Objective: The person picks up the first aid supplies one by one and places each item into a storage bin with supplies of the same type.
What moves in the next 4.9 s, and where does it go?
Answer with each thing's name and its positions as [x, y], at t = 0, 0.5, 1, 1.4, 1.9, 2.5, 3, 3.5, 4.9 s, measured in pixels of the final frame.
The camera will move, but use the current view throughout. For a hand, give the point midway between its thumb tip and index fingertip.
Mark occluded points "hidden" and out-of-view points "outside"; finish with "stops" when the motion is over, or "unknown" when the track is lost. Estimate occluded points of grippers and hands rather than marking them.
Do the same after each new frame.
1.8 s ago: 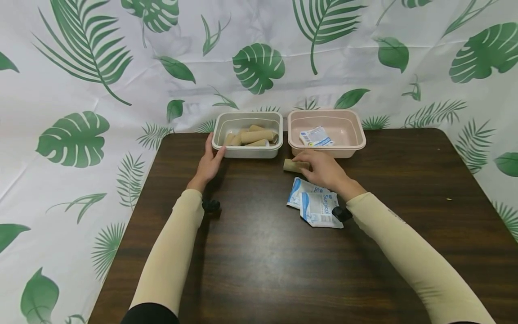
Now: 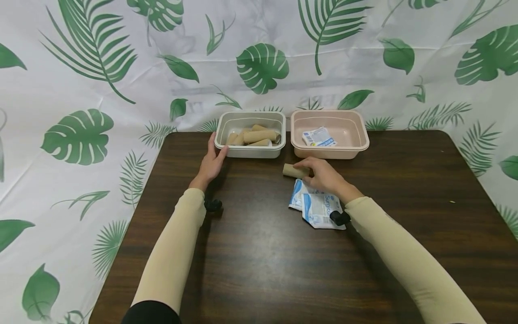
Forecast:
tan bandage roll: [295, 171] [275, 158] [262, 131] [258, 126] [239, 134] [235, 137] stops
right hand: [301, 171] [281, 158] [269, 133] [264, 128] [249, 130] [247, 142] [245, 141] [249, 142] [317, 208]

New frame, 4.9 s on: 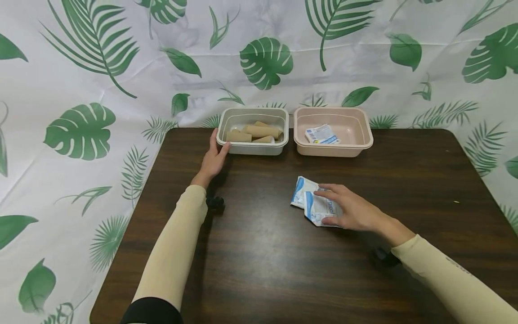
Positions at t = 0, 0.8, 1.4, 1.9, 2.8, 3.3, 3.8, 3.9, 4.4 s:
white and blue dressing packet: [323, 209] [323, 211] [328, 187] [334, 156] [338, 128] [338, 126] [332, 133] stops
right hand: [320, 207] [321, 214] [326, 192] [333, 162] [337, 132] [339, 130] [338, 136] [338, 138] [336, 151]

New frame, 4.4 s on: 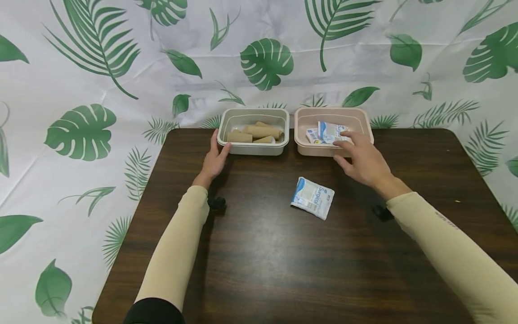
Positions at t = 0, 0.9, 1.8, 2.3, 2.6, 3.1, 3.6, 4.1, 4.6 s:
white and blue dressing packet: [312, 198] [312, 198] [312, 200] [307, 204] [309, 192] [322, 157] [330, 133] [327, 134] [326, 133]
right hand: [337, 151] [315, 198] [314, 206] [310, 210] [312, 199] [325, 165] [334, 140] [331, 138] [331, 146]

